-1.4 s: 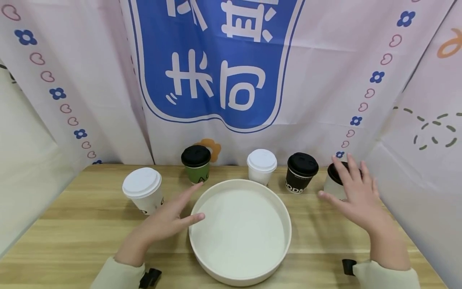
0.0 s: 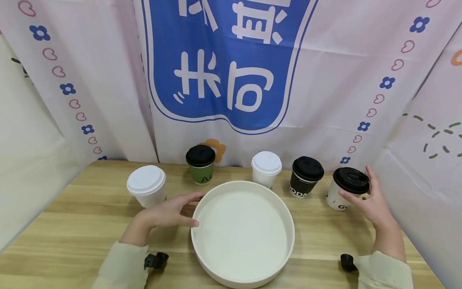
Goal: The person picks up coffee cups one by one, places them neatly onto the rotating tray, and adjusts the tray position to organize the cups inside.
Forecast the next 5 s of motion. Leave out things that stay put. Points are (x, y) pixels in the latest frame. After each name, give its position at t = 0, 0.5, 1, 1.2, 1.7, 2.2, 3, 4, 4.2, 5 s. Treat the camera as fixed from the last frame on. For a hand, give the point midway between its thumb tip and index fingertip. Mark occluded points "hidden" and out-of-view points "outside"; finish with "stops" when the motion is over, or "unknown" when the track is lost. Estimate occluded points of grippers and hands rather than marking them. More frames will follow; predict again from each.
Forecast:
white paper cup with black lid: (346, 189) (347, 188) (347, 188) (347, 188) (347, 189) (348, 189) (352, 184) (341, 181) (337, 182) (317, 186)
right hand: (349, 176) (348, 178) (346, 178) (345, 177) (344, 178) (344, 177) (347, 172) (333, 173) (329, 173) (311, 178)

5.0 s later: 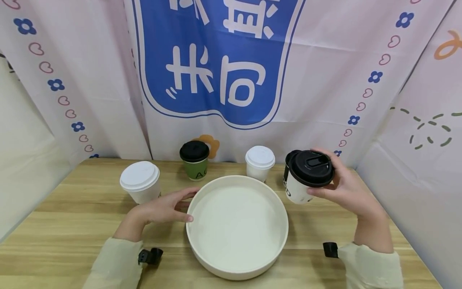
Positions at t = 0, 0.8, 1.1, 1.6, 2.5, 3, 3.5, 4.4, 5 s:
white paper cup with black lid: (308, 176) (287, 187) (279, 193) (266, 204) (247, 228) (242, 236) (240, 240) stops
right hand: (303, 170) (282, 181) (274, 187) (261, 198) (241, 221) (237, 231) (234, 235) stops

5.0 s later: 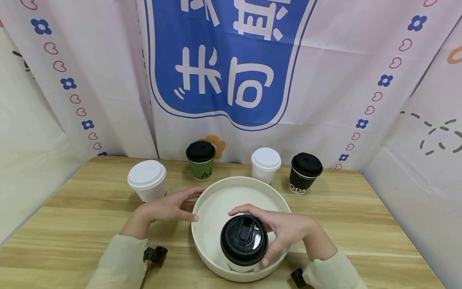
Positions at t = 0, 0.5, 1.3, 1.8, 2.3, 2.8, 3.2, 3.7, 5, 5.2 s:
right hand: (240, 236) (249, 222) (282, 189) (320, 159) (323, 157) (312, 162) (305, 163) (301, 162) (306, 169) (307, 170)

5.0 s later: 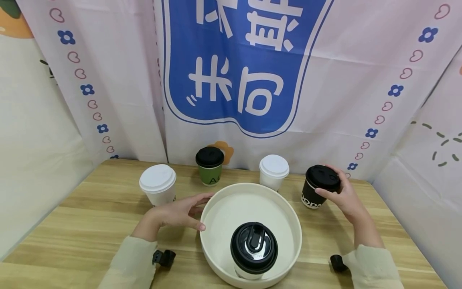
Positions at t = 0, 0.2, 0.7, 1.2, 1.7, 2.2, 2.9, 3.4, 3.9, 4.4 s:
white paper cup with black lid: (253, 250) (253, 250) (253, 250) (251, 250) (248, 250) (245, 249) stops
black paper cup with black lid: (319, 186) (321, 188) (322, 191) (323, 192) (324, 193) (323, 194) (324, 195) stops

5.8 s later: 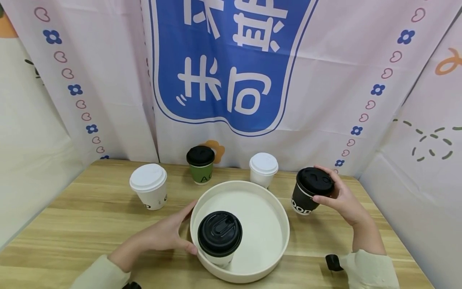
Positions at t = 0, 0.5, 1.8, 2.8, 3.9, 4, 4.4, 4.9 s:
black paper cup with black lid: (311, 190) (313, 189) (295, 196) (275, 218) (265, 238) stops
right hand: (307, 180) (309, 180) (291, 188) (270, 211) (261, 232) stops

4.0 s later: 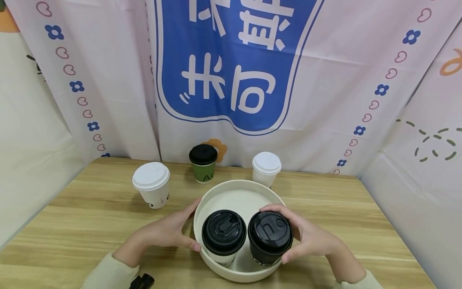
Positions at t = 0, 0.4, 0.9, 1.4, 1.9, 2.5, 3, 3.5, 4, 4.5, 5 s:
right hand: (265, 232) (264, 235) (264, 234) (266, 232) (280, 215) (294, 186) (291, 172) (283, 166) (271, 164) (264, 163) (261, 164)

